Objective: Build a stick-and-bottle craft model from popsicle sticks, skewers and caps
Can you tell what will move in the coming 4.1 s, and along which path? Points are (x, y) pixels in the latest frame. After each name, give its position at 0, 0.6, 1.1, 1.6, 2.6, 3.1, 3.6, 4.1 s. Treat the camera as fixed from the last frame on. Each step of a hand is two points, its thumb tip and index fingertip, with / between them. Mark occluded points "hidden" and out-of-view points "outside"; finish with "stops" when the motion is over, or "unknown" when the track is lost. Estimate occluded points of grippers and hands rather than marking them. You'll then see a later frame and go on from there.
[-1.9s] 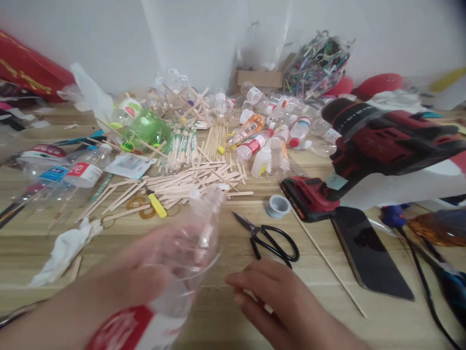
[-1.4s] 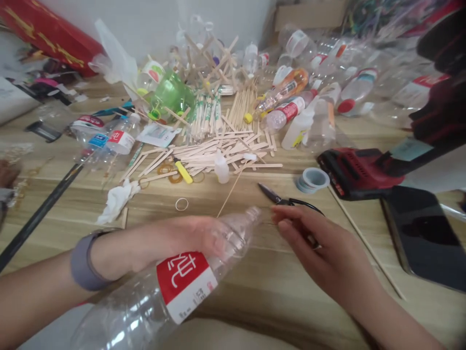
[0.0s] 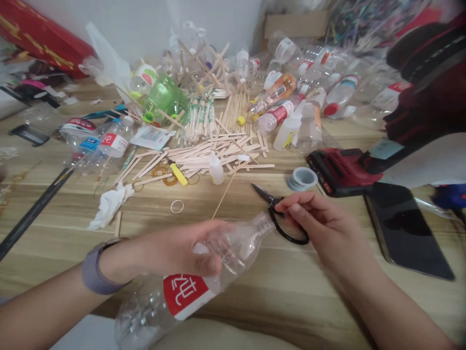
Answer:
clear plastic bottle with red and white label: (193, 284) (196, 279) (184, 286) (188, 289) (199, 269) (197, 288) (199, 290) (192, 292)
thin yellowish string: (258, 233) (266, 216) (267, 235) (253, 229) (252, 253) (257, 258) (267, 259) (251, 259)
left hand: (225, 267)/(242, 235) (229, 263)/(235, 226) (211, 304)/(233, 244) (222, 274)/(240, 257) (232, 249)/(239, 220) (231, 294)/(243, 244) (235, 303)/(246, 250) (222, 293)/(243, 260)
right hand: (287, 202)/(282, 206) (325, 189)/(328, 190) (317, 191)/(318, 194) (301, 197)/(304, 197) (268, 214)/(268, 222) (271, 219)/(273, 225) (287, 210)/(288, 204) (270, 235)/(265, 231)

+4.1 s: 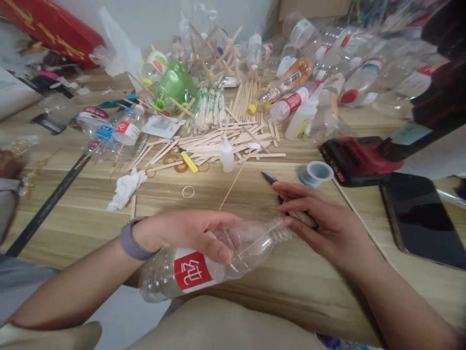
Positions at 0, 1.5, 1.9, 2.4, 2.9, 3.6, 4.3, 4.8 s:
clear plastic bottle with red and white label: (208, 262) (224, 265) (224, 270) (223, 270) (219, 269) (218, 268) (203, 264) (201, 271)
thin yellowish string: (262, 239) (269, 234) (269, 234) (268, 235) (268, 227) (266, 220) (268, 213) (265, 218)
left hand: (238, 261)/(255, 240) (250, 272)/(248, 210) (250, 261)/(254, 217) (240, 264)/(254, 220) (237, 249)/(251, 216) (243, 256)/(248, 215) (228, 258)/(238, 209) (227, 282)/(242, 221)
right hand: (282, 217)/(276, 214) (279, 206)/(277, 210) (278, 208)/(277, 213) (277, 208)/(276, 212) (281, 206)/(282, 211) (278, 204)/(281, 211) (284, 199)/(285, 205) (278, 208)/(280, 215)

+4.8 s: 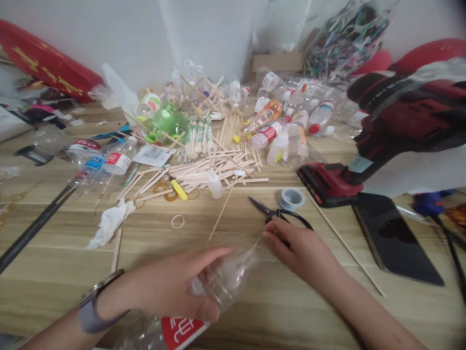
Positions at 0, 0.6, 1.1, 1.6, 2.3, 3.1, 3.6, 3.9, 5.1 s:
clear plastic bottle with red and white label: (189, 316) (192, 311) (192, 304) (192, 304) (192, 304) (192, 304) (192, 304) (192, 304) (195, 298)
skewer with white cap and popsicle-stick propeller: (224, 205) (224, 205) (216, 219) (239, 210) (245, 212) (249, 225) (245, 233) stops
thin yellowish string: (255, 245) (254, 253) (254, 245) (264, 247) (261, 248) (258, 247) (256, 243) hidden hidden
left hand: (217, 327)/(232, 252) (232, 277)/(232, 256) (214, 227)/(210, 234) (238, 218)/(233, 223) (249, 217)/(243, 223) (255, 231)/(248, 237) (254, 210)/(260, 205) (259, 214)/(261, 202) (213, 328)/(221, 233)
right hand: (266, 234)/(269, 241) (265, 237)/(264, 241) (264, 233)/(257, 230) (264, 207)/(253, 204) (266, 227)/(266, 233) (257, 207)/(253, 213) (252, 217)/(255, 222) (253, 218)/(251, 220) (257, 219)/(251, 216)

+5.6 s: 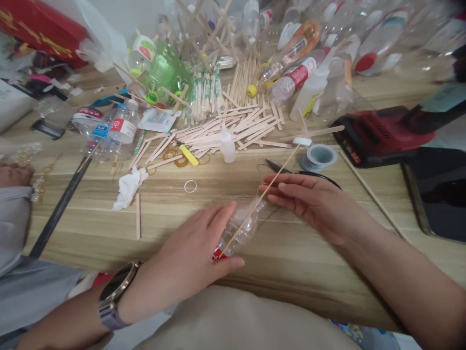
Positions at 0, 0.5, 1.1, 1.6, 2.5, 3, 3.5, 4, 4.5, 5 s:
skewer with white cap and popsicle-stick propeller: (263, 195) (263, 196) (261, 195) (258, 186) (255, 179) stops
left hand: (238, 259)/(236, 206) (239, 248)/(241, 211) (233, 243)/(239, 209) (231, 242)/(240, 208) (217, 235)/(235, 215) (218, 246)/(230, 245) (222, 250)/(235, 251) (230, 256)/(237, 255) (228, 245)/(227, 252) (227, 244)/(233, 247)
right hand: (274, 183)/(269, 181) (276, 181)/(270, 182) (272, 185)/(263, 181) (264, 197)/(256, 201) (264, 197)/(265, 207) (265, 196)/(267, 208) (264, 197)/(267, 207) (266, 198)/(269, 207) (265, 193)/(271, 203) (273, 184)/(269, 189)

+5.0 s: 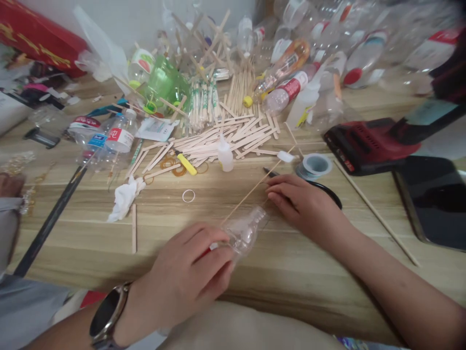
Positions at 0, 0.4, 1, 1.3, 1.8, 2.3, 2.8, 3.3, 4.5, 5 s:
clear plastic bottle with red and white label: (218, 253) (211, 261) stops
skewer with white cap and popsicle-stick propeller: (253, 191) (253, 191) (261, 189) (259, 194) (262, 191) (263, 189) (263, 187) (265, 186) stops
thin yellowish string: hidden (267, 199) (271, 208) (272, 212) (276, 220) (283, 221) (279, 219) (276, 216) stops
left hand: (227, 258)/(233, 261) (237, 186)/(244, 184) (258, 190)/(267, 194) (249, 194)/(244, 200) (258, 200)/(244, 207) (264, 202)/(254, 212) (258, 192)/(265, 194) (261, 195)/(269, 196) (262, 196)/(271, 199) (265, 188)/(274, 192)
right hand: (271, 193)/(267, 198) (279, 187)/(278, 188) (263, 197)/(271, 197) (265, 201)/(268, 200) (272, 210)/(271, 210) (274, 216)/(271, 217) (274, 205)/(273, 202) (274, 201)/(275, 199) (274, 195)/(269, 196) (276, 195)/(275, 203)

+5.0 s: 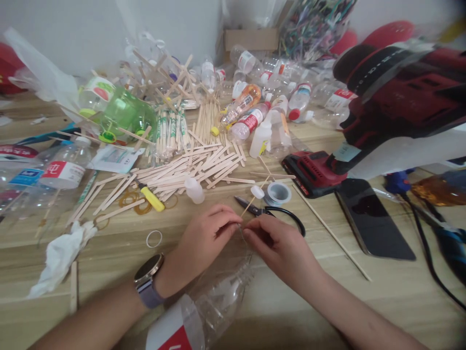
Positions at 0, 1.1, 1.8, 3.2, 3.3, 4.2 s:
skewer with white cap and popsicle-stick propeller: (235, 227) (233, 231) (232, 233) (231, 228) (230, 230) (228, 216)
thin yellowish string: (247, 250) (247, 244) (248, 243) (243, 241) stops
left hand: (235, 223)/(244, 226) (236, 213)/(235, 221) (241, 215)/(240, 225) (249, 210)/(239, 223) (250, 211)/(238, 222) (231, 212)/(232, 221)
right hand: (246, 230)/(247, 238) (253, 225)/(253, 232) (255, 228)/(253, 234) (252, 233)/(247, 239) (250, 232)/(246, 240) (249, 228)/(243, 216)

